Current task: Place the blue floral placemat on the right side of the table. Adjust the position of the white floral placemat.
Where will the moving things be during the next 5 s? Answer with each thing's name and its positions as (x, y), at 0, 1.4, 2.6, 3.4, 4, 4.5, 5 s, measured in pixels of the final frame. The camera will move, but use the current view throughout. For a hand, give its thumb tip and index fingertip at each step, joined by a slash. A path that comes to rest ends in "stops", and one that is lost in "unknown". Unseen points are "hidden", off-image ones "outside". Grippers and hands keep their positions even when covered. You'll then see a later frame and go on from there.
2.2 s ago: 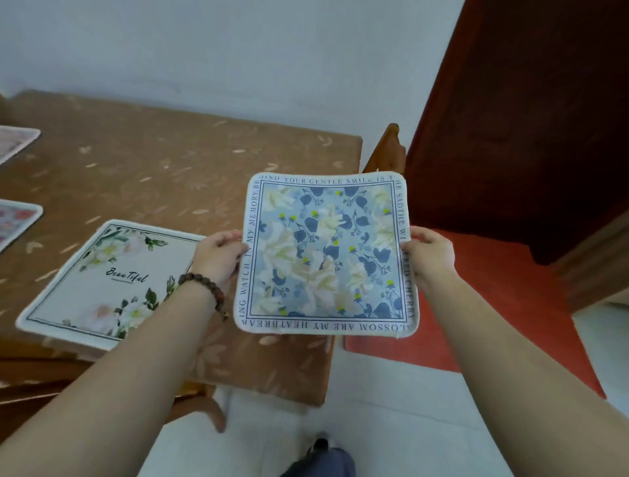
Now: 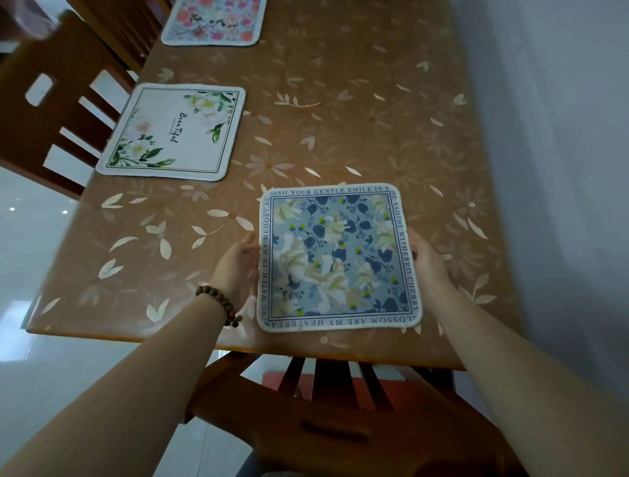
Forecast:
blue floral placemat: (337, 257) (329, 270) (332, 274) (333, 263) stops
left hand: (252, 248)/(257, 236) (235, 261)/(243, 279) (257, 283)/(258, 278) (64, 272)/(47, 245) outside (28, 133)/(45, 104) (100, 79)/(126, 57)
right hand: (408, 236)/(399, 227) (398, 241)/(383, 253) (400, 287)/(400, 282) (154, 252)/(181, 225) (34, 232)/(80, 213) (86, 157)/(121, 154) (139, 127)/(171, 136)

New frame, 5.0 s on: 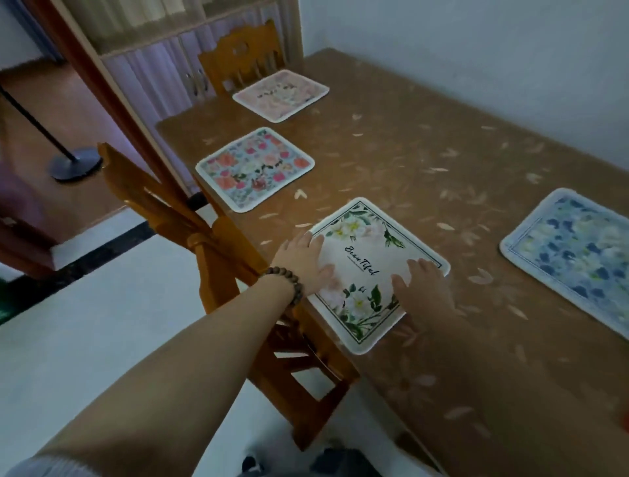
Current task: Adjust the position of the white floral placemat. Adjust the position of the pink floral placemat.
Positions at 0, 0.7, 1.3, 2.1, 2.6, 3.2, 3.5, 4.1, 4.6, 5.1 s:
left hand: (332, 262)/(320, 230) (312, 244)/(325, 217) (294, 295)/(327, 255) (291, 294)/(319, 260) (301, 266)/(316, 240) (219, 170)/(220, 147) (196, 149)/(200, 130) (197, 155)/(214, 137) (195, 179)/(220, 155) (198, 177)/(218, 152)
right hand: (394, 274)/(410, 262) (361, 291)/(393, 287) (325, 308)/(384, 298) (326, 326)/(375, 305) (338, 284)/(377, 277) (270, 185)/(299, 174) (243, 170)/(269, 161) (218, 175)/(252, 170) (215, 191)/(257, 188) (207, 188)/(247, 179)

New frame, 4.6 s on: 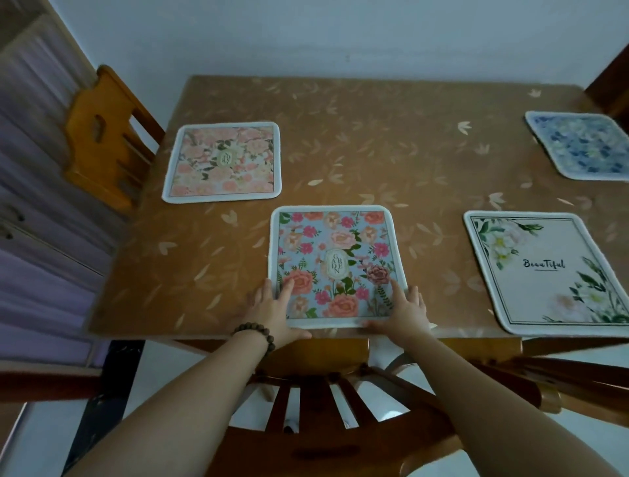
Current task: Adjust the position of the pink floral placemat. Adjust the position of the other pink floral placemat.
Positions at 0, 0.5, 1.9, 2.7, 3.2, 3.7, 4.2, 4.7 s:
light blue placemat with bright pink roses: (336, 264) (321, 262) (327, 270) stops
left hand: (313, 333)/(289, 277) (302, 328)/(277, 276) (284, 289)/(264, 261) (116, 271)/(107, 238) (59, 221)/(63, 188) (125, 146)/(137, 122) (184, 128)/(204, 111) (195, 130)/(224, 118)
right hand: (359, 321)/(393, 275) (345, 328)/(372, 275) (360, 281)/(375, 252) (186, 258)/(212, 235) (110, 222)/(147, 205) (158, 169)/(187, 164) (196, 163)/(227, 167) (171, 164)/(207, 181)

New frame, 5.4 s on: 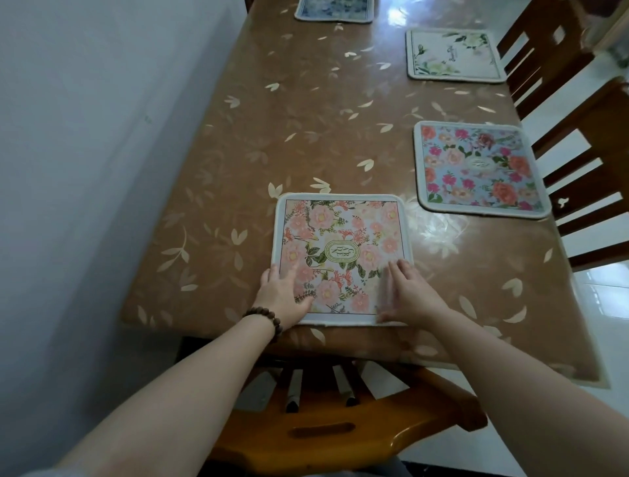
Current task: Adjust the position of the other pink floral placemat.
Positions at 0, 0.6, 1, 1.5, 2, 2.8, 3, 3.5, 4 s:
pale pink floral placemat: (341, 256) (354, 237) (356, 236) (354, 239) (337, 250) (341, 258) (338, 262) (332, 267) (332, 268)
left hand: (312, 294)/(295, 257) (329, 287)/(316, 261) (318, 242)/(305, 206) (312, 233)/(300, 200) (287, 282)/(272, 249) (306, 328)/(283, 273) (304, 331)/(281, 277) (294, 336)/(273, 281) (317, 296)/(289, 261)
right hand: (371, 318)/(392, 255) (408, 280)/(416, 243) (380, 290)/(425, 256) (364, 282)/(410, 259) (365, 260)/(388, 236) (362, 334)/(393, 274) (363, 336)/(392, 277) (353, 343)/(379, 285) (376, 296)/(408, 267)

